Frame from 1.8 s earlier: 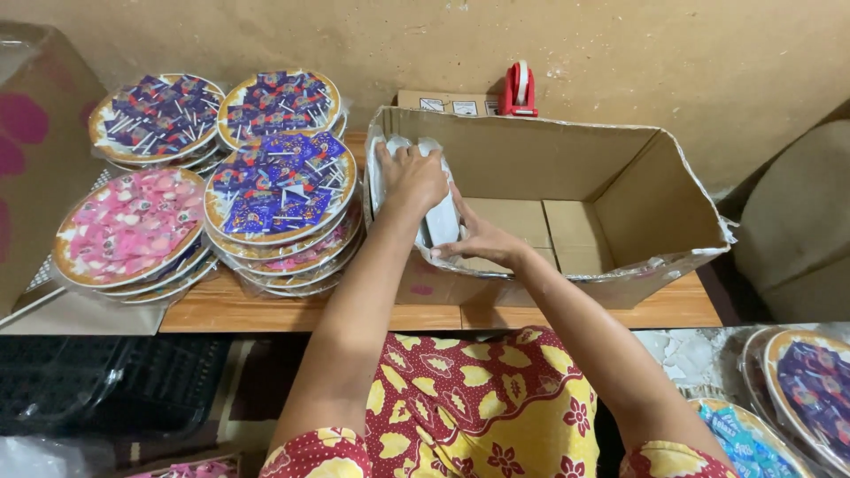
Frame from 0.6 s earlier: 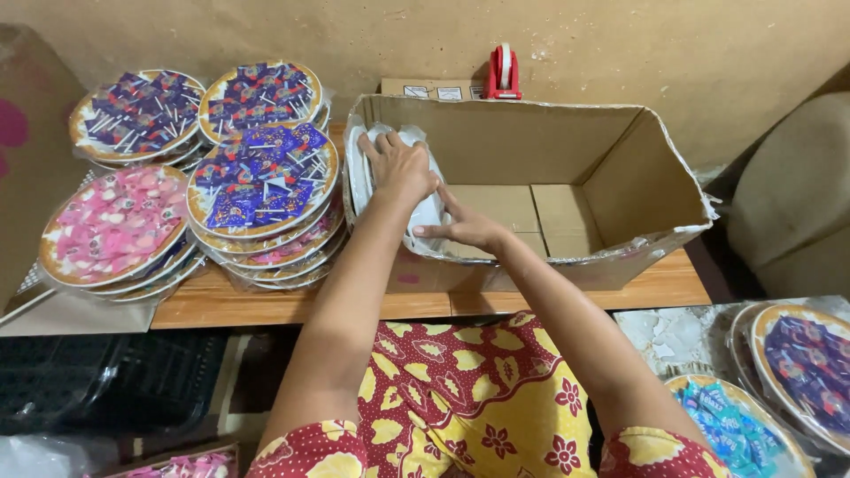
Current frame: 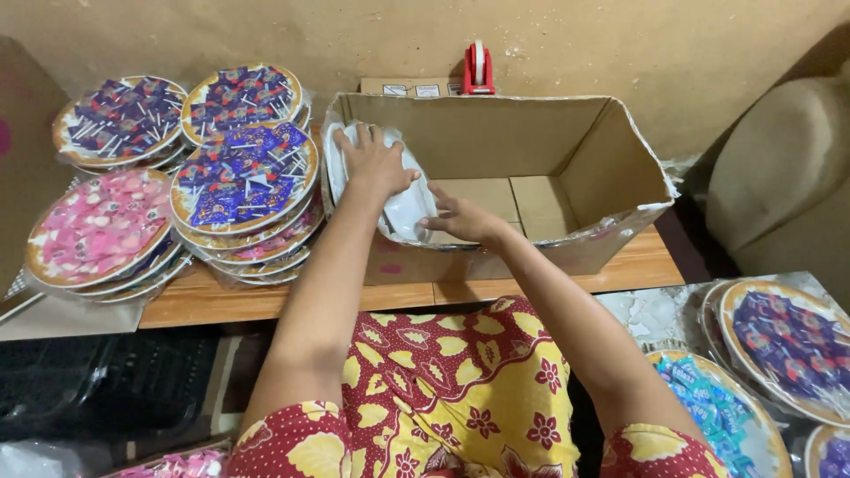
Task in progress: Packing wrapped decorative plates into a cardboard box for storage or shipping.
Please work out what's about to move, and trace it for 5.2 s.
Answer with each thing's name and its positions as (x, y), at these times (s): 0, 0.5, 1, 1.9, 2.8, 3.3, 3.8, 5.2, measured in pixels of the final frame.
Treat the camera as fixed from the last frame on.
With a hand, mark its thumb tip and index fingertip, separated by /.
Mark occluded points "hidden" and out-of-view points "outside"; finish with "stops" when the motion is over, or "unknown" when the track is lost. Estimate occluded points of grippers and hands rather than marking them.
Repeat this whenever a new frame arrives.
wrapped plate of purple and red lollipops: (790, 345) (790, 345) (790, 345) (776, 344) (805, 321) (751, 234) (604, 171) (442, 175)
left hand: (412, 171)/(394, 148) (453, 180)/(459, 134) (724, 222)/(771, 176) (753, 345)/(737, 298) (763, 337)/(729, 295) (726, 242)/(729, 197) (675, 243)/(656, 183) (432, 171)/(417, 146)
right hand: (414, 220)/(428, 184) (482, 198)/(481, 168) (781, 231)/(779, 211) outside outside outside (709, 174)/(709, 161) (464, 243)/(467, 185)

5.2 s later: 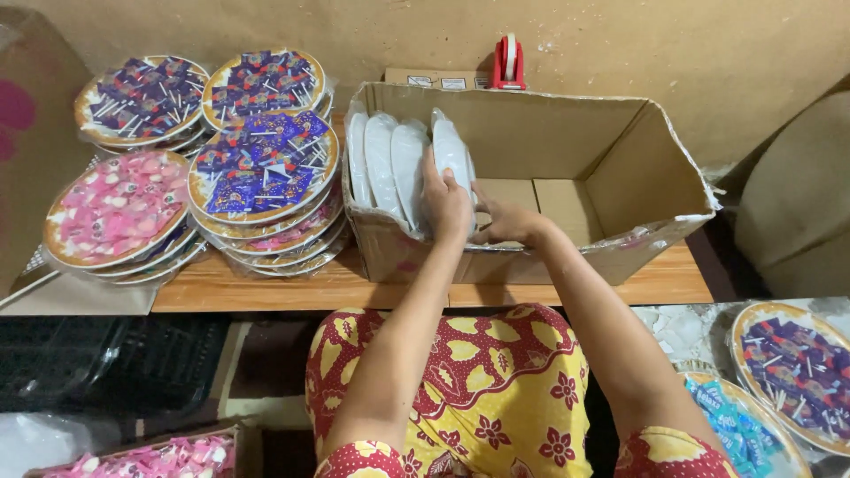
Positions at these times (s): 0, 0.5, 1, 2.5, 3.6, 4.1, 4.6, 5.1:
wrapped plate of purple and red lollipops: (453, 173) (444, 186) (441, 186) (437, 187) (448, 194) stops
wrapped plate of purple and red lollipops: (801, 372) (801, 372) (801, 372) (801, 372) (801, 372) (812, 376) (810, 377) outside
left hand: (445, 168)/(430, 142) (463, 196)/(460, 161) (453, 189)/(455, 169) (455, 178)/(450, 153) (793, 348)/(816, 317) (763, 376)/(757, 336) (739, 359)/(735, 336) (785, 343)/(773, 319)
right hand: (473, 243)/(479, 184) (474, 245)/(471, 186) (467, 242)/(470, 185) (471, 230)/(471, 190) outside outside outside outside

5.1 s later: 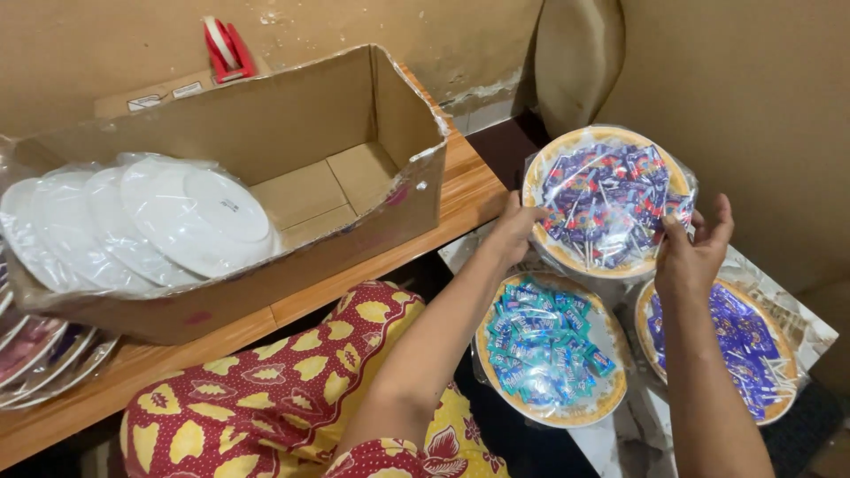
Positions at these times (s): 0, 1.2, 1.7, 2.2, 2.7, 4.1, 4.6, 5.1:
wrapped plate of purple and red lollipops: (607, 202) (458, 125) (279, 140) (232, 188) (245, 190) (230, 201) stops
left hand: (544, 214)/(536, 197) (501, 142)/(499, 96) (251, 109)/(289, 98) (145, 134)/(200, 141) (219, 159)/(185, 131) (241, 193)/(224, 174) (243, 202)/(227, 181) (245, 201)/(228, 180)
right hand: (673, 222)/(720, 198) (521, 120)/(497, 83) (302, 80)/(314, 98) (225, 125)/(250, 146) (247, 228)/(262, 184) (263, 249)/(262, 188) (258, 257)/(258, 190) (283, 237)/(279, 183)

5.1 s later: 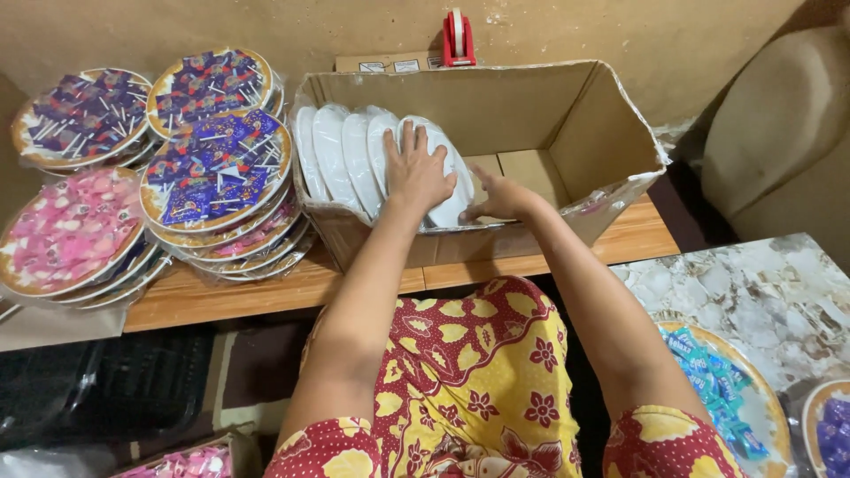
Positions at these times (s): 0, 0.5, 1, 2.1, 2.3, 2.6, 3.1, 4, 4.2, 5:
wrapped plate of violet lollipops: (831, 432) (831, 432) (831, 432) (831, 432) (831, 432) outside outside outside (841, 357) outside
left hand: (453, 176)/(440, 153) (466, 184)/(454, 159) (534, 195)/(530, 177) (849, 379)/outside (826, 426)/outside (823, 463)/outside (811, 456)/(828, 432) outside outside outside
right hand: (466, 217)/(472, 166) (528, 190)/(528, 160) (619, 181)/(601, 153) outside outside outside outside outside outside outside

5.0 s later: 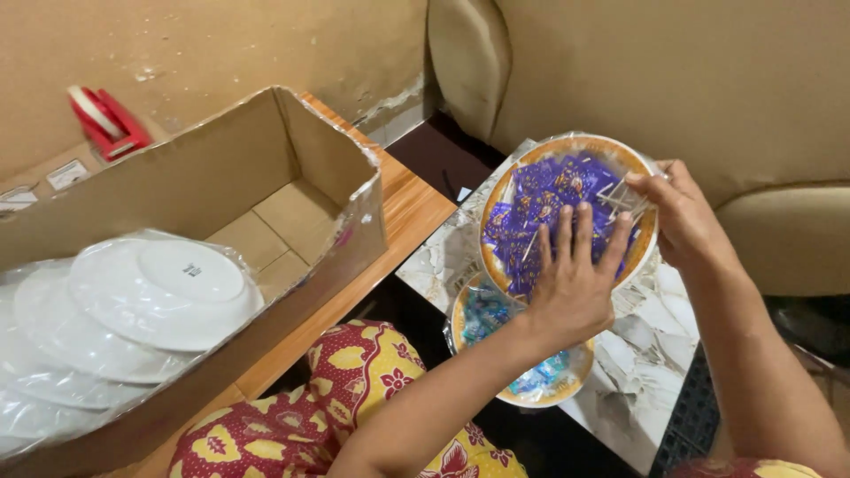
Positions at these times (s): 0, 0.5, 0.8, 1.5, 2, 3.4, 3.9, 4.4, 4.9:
wrapped plate of violet lollipops: (568, 219) (288, 106) (136, 189) (199, 246) (189, 252) (193, 254) (199, 253) (182, 261) (182, 261)
left hand: (605, 291)/(624, 217) (343, 141)/(262, 64) (103, 190)/(84, 153) (149, 230)/(130, 226) (159, 245)/(100, 223) (209, 260)/(182, 236) (223, 273)/(189, 246) outside outside
right hand: (642, 179)/(642, 175) (348, 38)/(334, 8) (165, 192)/(127, 155) (180, 221)/(216, 224) (176, 227)/(213, 226) (192, 232)/(230, 236) (198, 230)/(239, 225) (115, 216)/(140, 197) outside

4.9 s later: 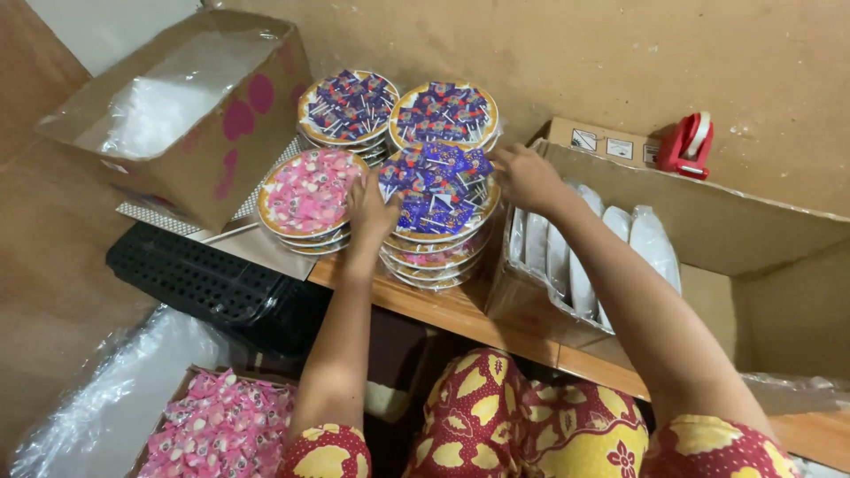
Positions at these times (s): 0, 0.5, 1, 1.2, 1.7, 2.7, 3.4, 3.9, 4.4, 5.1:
wrapped plate of violet lollipops: (653, 262) (653, 262) (653, 262) (653, 262) (653, 262) (653, 262) (653, 262) (668, 289) (667, 289) (674, 282)
wrapped plate of mixed blue-purple lollipops: (438, 191) (431, 192) (424, 188) (422, 170) (529, 159) (759, 284) (697, 297) (719, 295) (717, 293) (720, 284)
left hand: (402, 195)/(383, 166) (391, 197)/(365, 192) (362, 188)/(355, 187) (353, 173)/(341, 171) (500, 133)/(486, 106) (765, 250)/(774, 231) (714, 265)/(702, 245) (726, 266)/(693, 238) (700, 281)/(687, 240) (605, 288)/(662, 262)
right hand: (495, 175)/(489, 159) (466, 177)/(480, 156) (463, 165)/(477, 159) (461, 135)/(473, 137) (601, 118)/(596, 109) (778, 238)/(797, 213) (748, 275)/(744, 257) (752, 265)/(730, 289) (745, 269)/(731, 287) (687, 352)/(741, 274)

